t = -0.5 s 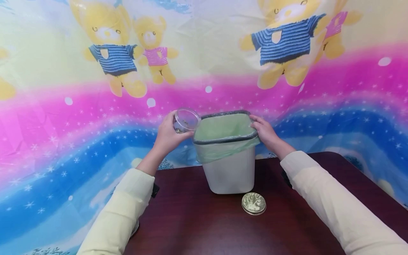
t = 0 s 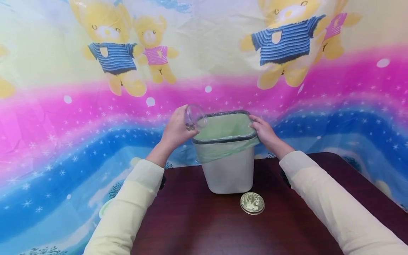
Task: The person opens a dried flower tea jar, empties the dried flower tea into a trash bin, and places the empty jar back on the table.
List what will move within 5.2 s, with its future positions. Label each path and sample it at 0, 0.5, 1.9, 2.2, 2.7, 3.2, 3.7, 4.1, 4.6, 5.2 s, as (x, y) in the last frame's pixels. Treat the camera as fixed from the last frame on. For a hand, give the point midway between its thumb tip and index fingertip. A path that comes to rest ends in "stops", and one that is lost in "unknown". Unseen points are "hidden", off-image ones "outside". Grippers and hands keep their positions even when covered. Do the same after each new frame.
small clear plastic tea jar: (194, 118) (198, 119) (204, 120) (204, 121) (204, 121) (205, 121) (207, 120) (209, 121) (212, 120) (213, 119)
left hand: (195, 118) (198, 118) (206, 119) (206, 120) (207, 120) (207, 119) (210, 117) (213, 119) (219, 118) (223, 122)

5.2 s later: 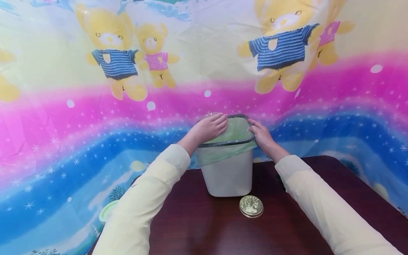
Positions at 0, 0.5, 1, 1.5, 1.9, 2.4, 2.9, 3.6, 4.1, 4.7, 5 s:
small clear plastic tea jar: (212, 123) (212, 119) (213, 120) (213, 120) (212, 120) (209, 120) (208, 118) (203, 119) (200, 118) (193, 120) (193, 126)

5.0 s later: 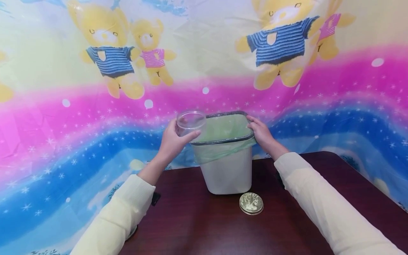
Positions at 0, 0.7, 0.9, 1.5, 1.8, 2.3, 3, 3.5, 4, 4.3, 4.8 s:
small clear plastic tea jar: (191, 124) (199, 147) (201, 154) (205, 171) (204, 176) (202, 185) (202, 193) (202, 198) stops
left hand: (194, 125) (201, 149) (204, 156) (208, 171) (207, 176) (204, 185) (203, 193) (203, 199) stops

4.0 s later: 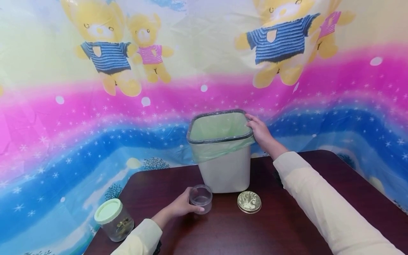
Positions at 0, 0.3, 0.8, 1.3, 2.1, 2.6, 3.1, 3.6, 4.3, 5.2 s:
clear jar with light green lid: (114, 220) (114, 220) (114, 220) (114, 220) (114, 220) (114, 220) (114, 220) (118, 220) (129, 216) (150, 215)
left hand: (202, 199) (201, 201) (200, 200) (191, 184) (150, 176) (125, 186) (117, 197) (115, 205) (126, 203) (150, 201)

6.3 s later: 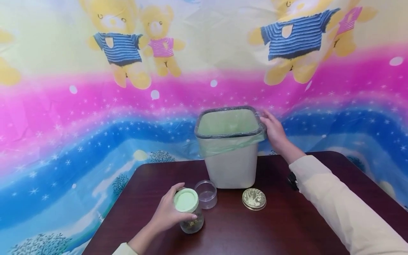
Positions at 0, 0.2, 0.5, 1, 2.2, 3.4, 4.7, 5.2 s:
clear jar with light green lid: (189, 210) (195, 211) (203, 211) (214, 211) (230, 211) stops
left hand: (192, 200) (198, 200) (206, 200) (219, 199) (234, 200) (231, 203) stops
right hand: (265, 112) (267, 115) (268, 120) (265, 142) (231, 208) (230, 208) (229, 211) (228, 212)

